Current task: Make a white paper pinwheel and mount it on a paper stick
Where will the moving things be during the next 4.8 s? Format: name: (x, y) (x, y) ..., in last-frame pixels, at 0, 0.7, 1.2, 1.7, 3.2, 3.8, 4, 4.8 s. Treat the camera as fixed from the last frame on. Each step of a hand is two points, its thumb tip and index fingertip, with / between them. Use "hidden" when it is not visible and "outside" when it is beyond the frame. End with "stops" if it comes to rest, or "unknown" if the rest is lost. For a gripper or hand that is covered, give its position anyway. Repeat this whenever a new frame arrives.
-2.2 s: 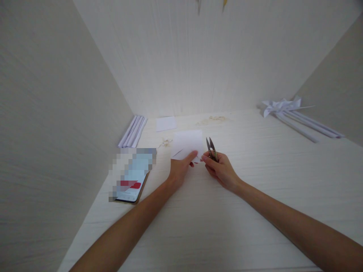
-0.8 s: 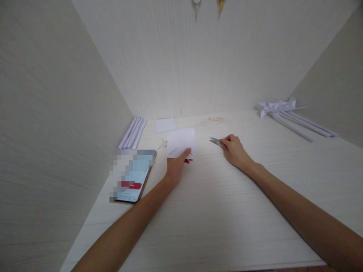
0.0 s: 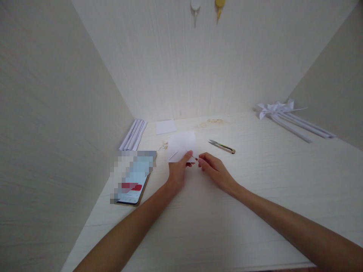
left hand: (192, 151)/(187, 151) (192, 152)/(187, 153) (193, 153)/(190, 156) (195, 156)/(191, 161) (197, 153)/(194, 156) (190, 150)/(184, 151) stops
right hand: (198, 159)/(198, 165) (199, 161)/(196, 166) (195, 163)/(197, 166) (195, 166)/(201, 168) (207, 150)/(202, 162) (214, 148)/(213, 149) (218, 147)/(219, 146) (218, 145)/(217, 148)

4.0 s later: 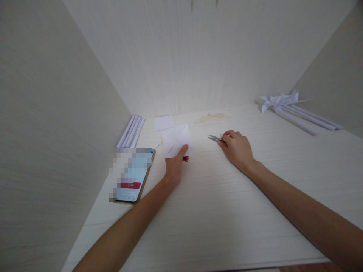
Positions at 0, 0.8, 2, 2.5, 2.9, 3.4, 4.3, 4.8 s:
metal thread snips: (221, 141) (219, 140) (208, 149) (202, 158) (202, 160) stops
right hand: (220, 142)/(220, 141) (219, 140)/(218, 143) (202, 148)/(211, 152) (200, 151)/(197, 160) (198, 154)/(195, 161) (197, 156)/(198, 168) (197, 156)/(202, 169) (197, 156)/(202, 169)

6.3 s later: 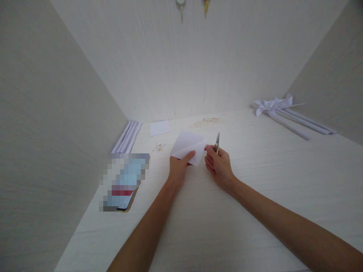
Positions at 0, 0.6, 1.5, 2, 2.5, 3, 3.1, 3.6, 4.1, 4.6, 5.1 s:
white paper square with diagonal slits: (189, 147) (184, 145) (185, 145) (184, 146) (184, 145) (184, 145) (185, 144) (185, 145) (185, 145) (184, 147) (170, 148)
metal thread snips: (216, 148) (204, 153) (205, 151) (204, 151) (204, 150) (204, 150) (205, 151) (204, 150) (205, 150) (206, 149) (198, 162)
left hand: (195, 151)/(192, 147) (191, 149)/(189, 148) (193, 149)/(189, 148) (193, 150)/(189, 150) (192, 150)/(189, 151) (193, 149)/(189, 150) (194, 150)/(190, 150) (195, 152)/(194, 156) (193, 150)/(191, 151) (192, 150)/(191, 153) (182, 146)/(182, 147)
right hand: (206, 146)/(207, 151) (193, 158)/(195, 161) (195, 152)/(198, 160) (194, 153)/(198, 159) (193, 154)/(197, 160) (193, 156)/(197, 160) (194, 155)/(198, 159) (194, 156)/(198, 159) (194, 155)/(199, 158) (198, 150)/(199, 157) (191, 156)/(195, 166)

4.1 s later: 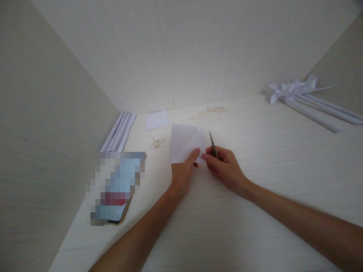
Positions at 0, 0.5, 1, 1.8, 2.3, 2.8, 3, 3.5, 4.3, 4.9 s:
white paper square with diagonal slits: (187, 143) (186, 144) (169, 146) (169, 146) (167, 147) (182, 145) (188, 142) (196, 147) (185, 142) (188, 142)
metal thread snips: (214, 149) (215, 147) (205, 164) (206, 163) (206, 160) (216, 152) (218, 150) (234, 144) (217, 150) (217, 151)
left hand: (198, 148)/(195, 149) (197, 148)/(195, 151) (184, 144)/(184, 144) (185, 143)/(185, 143) (183, 143)/(181, 143) (196, 146)/(193, 146) (186, 143)/(185, 143) (206, 152)/(200, 147) (195, 146)/(192, 152) (198, 147)/(196, 150)
right hand: (200, 155)/(205, 159) (204, 149)/(205, 157) (196, 156)/(202, 169) (196, 157)/(206, 168) (198, 154)/(208, 168) (197, 158)/(203, 160) (200, 156)/(206, 157) (215, 141)/(222, 145) (198, 158)/(202, 160) (195, 163)/(205, 162)

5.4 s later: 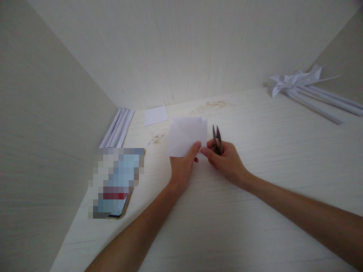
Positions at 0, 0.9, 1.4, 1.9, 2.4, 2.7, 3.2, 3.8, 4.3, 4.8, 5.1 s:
white paper square with diagonal slits: (188, 137) (171, 139) (171, 138) (171, 138) (171, 138) (171, 138) (171, 138) (171, 137) (181, 136) (191, 131) (194, 138)
metal thread snips: (218, 143) (206, 151) (205, 156) (205, 156) (204, 155) (204, 155) (204, 155) (204, 155) (211, 144) (220, 138) (232, 134)
left hand: (198, 142)/(196, 142) (184, 137)/(182, 139) (182, 136)/(183, 137) (183, 136)/(185, 138) (183, 136)/(185, 138) (184, 136)/(184, 138) (183, 136)/(185, 139) (184, 137)/(183, 137) (193, 139)/(190, 140) (187, 139)/(187, 142) (202, 147)/(197, 146)
right hand: (199, 149)/(206, 152) (203, 143)/(200, 156) (197, 151)/(202, 164) (197, 152)/(202, 164) (197, 152)/(203, 163) (197, 152)/(203, 164) (198, 153)/(203, 165) (197, 152)/(204, 165) (196, 153)/(198, 152) (204, 146)/(210, 149) (213, 136)/(220, 141)

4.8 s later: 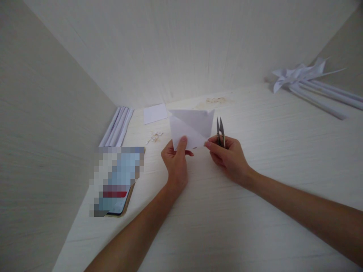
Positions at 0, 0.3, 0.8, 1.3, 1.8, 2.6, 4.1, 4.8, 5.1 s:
white paper square with diagonal slits: (191, 128) (194, 135) (183, 132) (186, 132) (189, 132) (188, 132) (171, 134) (169, 136) (168, 136)
metal thread snips: (221, 135) (232, 131) (215, 142) (218, 138) (216, 138) (215, 139) (205, 156) (214, 137) (216, 133)
left hand: (187, 136)/(187, 139) (202, 144)/(197, 144) (196, 137)/(191, 140) (199, 139)/(194, 141) (201, 140)/(196, 142) (200, 139)/(195, 140) (185, 134)/(185, 135) (182, 134)/(183, 137) (183, 135)/(184, 138)
right hand: (205, 143)/(210, 146) (213, 133)/(221, 138) (199, 151)/(201, 152) (199, 147)/(207, 151) (202, 143)/(210, 152) (200, 146)/(210, 151) (196, 151)/(207, 164) (212, 136)/(208, 137) (216, 137)/(210, 135)

